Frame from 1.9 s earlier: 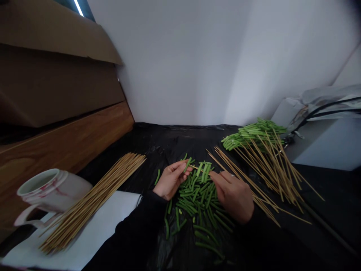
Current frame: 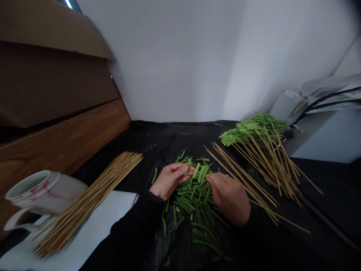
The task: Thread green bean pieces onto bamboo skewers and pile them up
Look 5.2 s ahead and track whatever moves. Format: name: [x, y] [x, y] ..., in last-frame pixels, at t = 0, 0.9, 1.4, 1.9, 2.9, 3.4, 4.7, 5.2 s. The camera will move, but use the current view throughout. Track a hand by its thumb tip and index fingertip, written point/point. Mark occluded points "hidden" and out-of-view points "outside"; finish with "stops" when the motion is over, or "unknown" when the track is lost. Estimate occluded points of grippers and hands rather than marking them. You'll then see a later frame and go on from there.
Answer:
bamboo skewer with green bean pieces: [203, 174] [201, 176] [204, 170] [207, 167] [205, 169] [205, 169] [202, 172] [201, 172]
green bean piece: [190, 163] [192, 168] [196, 165] [199, 163] [197, 164] [197, 165] [192, 168] [192, 168]
green bean piece: hidden hidden hidden hidden [172, 202] [176, 199] [183, 161] [183, 161]
left hand: [190, 168]/[192, 167] [197, 174]/[197, 174] [183, 160]/[187, 161] [178, 183]/[178, 182] [171, 199]/[177, 195] [173, 200]/[172, 198] [185, 165]/[185, 162] [185, 165]/[186, 163]
right hand: [213, 181]/[207, 183] [210, 182]/[204, 185] [212, 177]/[207, 178] [215, 173]/[211, 174] [213, 175]/[210, 176] [213, 175]/[209, 175] [211, 179]/[205, 178] [212, 180]/[204, 176]

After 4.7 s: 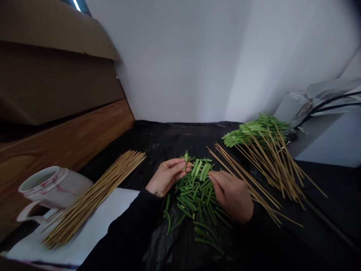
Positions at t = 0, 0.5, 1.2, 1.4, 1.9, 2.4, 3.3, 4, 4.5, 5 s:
green bean piece: [186, 160] [186, 161] [188, 164] [189, 164] [189, 167] [190, 167] [192, 169] [193, 167] [193, 166] [195, 165]
green bean piece: hidden hidden hidden hidden hidden hidden hidden [168, 202] [166, 205] [175, 173]
left hand: [188, 164]/[188, 161] [188, 164]/[189, 162] [190, 167]/[191, 166] [190, 169]/[191, 167] [191, 170]/[191, 169] [192, 173]/[192, 171] [192, 172]/[192, 168] [185, 179]/[181, 185] [172, 204]/[170, 195] [178, 170]/[180, 168]
right hand: [214, 178]/[207, 177] [215, 180]/[207, 176] [215, 182]/[208, 183] [214, 182]/[207, 185] [212, 182]/[208, 187] [212, 183]/[208, 189] [212, 180]/[207, 183] [213, 178]/[208, 180] [213, 178]/[208, 179] [215, 176]/[210, 178]

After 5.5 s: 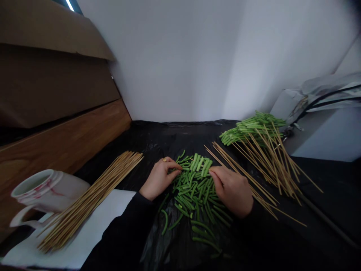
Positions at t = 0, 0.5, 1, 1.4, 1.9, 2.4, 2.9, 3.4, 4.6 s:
bamboo skewer with green bean pieces: [205, 167] [206, 166] [207, 165] [208, 163] [201, 172] [201, 172] [201, 174] [200, 176] [201, 159]
green bean piece: [197, 163] [198, 163] [201, 160] [202, 158] [193, 168] [192, 169] [192, 170] [192, 171] [172, 152]
green bean piece: [195, 162] [195, 161] [197, 158] [198, 157] [189, 166] [189, 167] [189, 169] [188, 170] [168, 151]
green bean piece: [178, 169] [182, 168] [187, 166] [183, 160] [184, 161] [184, 162] [185, 162] [186, 165] [165, 149]
left hand: [181, 170]/[184, 170] [192, 186]/[194, 178] [190, 172]/[191, 164] [182, 164]/[183, 160] [183, 164]/[184, 161] [184, 164]/[184, 162] [186, 167]/[184, 164] [186, 168]/[185, 166] [168, 155]/[165, 152]
right hand: [213, 173]/[210, 174] [214, 172]/[210, 174] [215, 172]/[210, 171] [215, 170]/[210, 169] [209, 177]/[204, 179] [209, 178]/[204, 179] [209, 180]/[204, 183] [209, 180]/[203, 185] [220, 166]/[215, 166]

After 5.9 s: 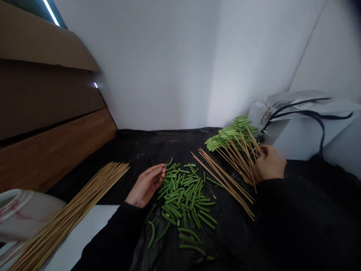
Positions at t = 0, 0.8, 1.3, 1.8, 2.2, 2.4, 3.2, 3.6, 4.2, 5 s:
bamboo skewer: hidden hidden [217, 169] [218, 171] [219, 172] [219, 172] [221, 161] [212, 163] [206, 167] [202, 170]
left hand: [163, 169]/[164, 165] [167, 171]/[168, 168] [168, 172]/[169, 168] [168, 172]/[169, 169] [168, 173]/[170, 169] [168, 172]/[169, 169] [168, 172]/[170, 169] [171, 173]/[172, 170] [184, 199]/[180, 197] [182, 198]/[181, 197]

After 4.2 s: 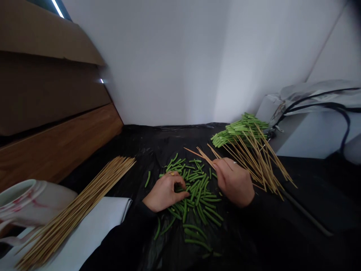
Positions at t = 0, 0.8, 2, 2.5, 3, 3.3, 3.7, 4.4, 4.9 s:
bamboo skewer: [213, 163] [209, 166] [198, 176] [198, 176] [198, 176] [198, 178] [197, 178] stops
green bean piece: hidden [185, 191] [176, 168] [176, 168] [177, 168] [177, 170] [178, 168] [181, 170] [183, 171]
left hand: [189, 194]/[185, 191] [187, 193]/[186, 192] [177, 168]/[179, 165] [176, 167]/[180, 166] [177, 168]/[180, 166] [178, 170]/[181, 168] [178, 170]/[178, 168] [182, 172]/[182, 170] [184, 174]/[184, 172]
right hand: [217, 167]/[212, 165] [211, 170]/[206, 167] [203, 181]/[197, 177] [205, 181]/[196, 176] [204, 181]/[197, 178] [204, 182]/[198, 183] [203, 183]/[199, 185] [202, 183]/[199, 189] [201, 183]/[200, 190]

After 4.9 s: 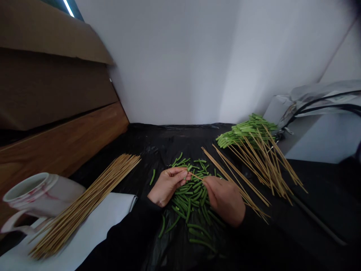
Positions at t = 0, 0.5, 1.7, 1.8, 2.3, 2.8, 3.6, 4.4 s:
bamboo skewer: [202, 181] [201, 182] [214, 166] [218, 165] [216, 164] [214, 166] [204, 175] [204, 175]
green bean piece: [188, 170] [192, 172] [209, 163] [213, 159] [212, 161] [209, 162] [200, 173] [200, 173]
green bean piece: hidden hidden hidden hidden hidden [191, 158] [183, 162] [184, 163]
left hand: [189, 173]/[189, 171] [192, 175]/[191, 175] [190, 173]/[190, 171] [191, 174]/[192, 174] [197, 163]/[198, 161] [189, 162]/[193, 157] [184, 165]/[187, 164] [185, 166]/[188, 165]
right hand: [206, 183]/[205, 190] [205, 185]/[204, 192] [217, 171]/[213, 172] [220, 167]/[217, 169] [220, 167]/[217, 170] [217, 170]/[213, 172] [209, 181]/[202, 178] [210, 181]/[202, 178]

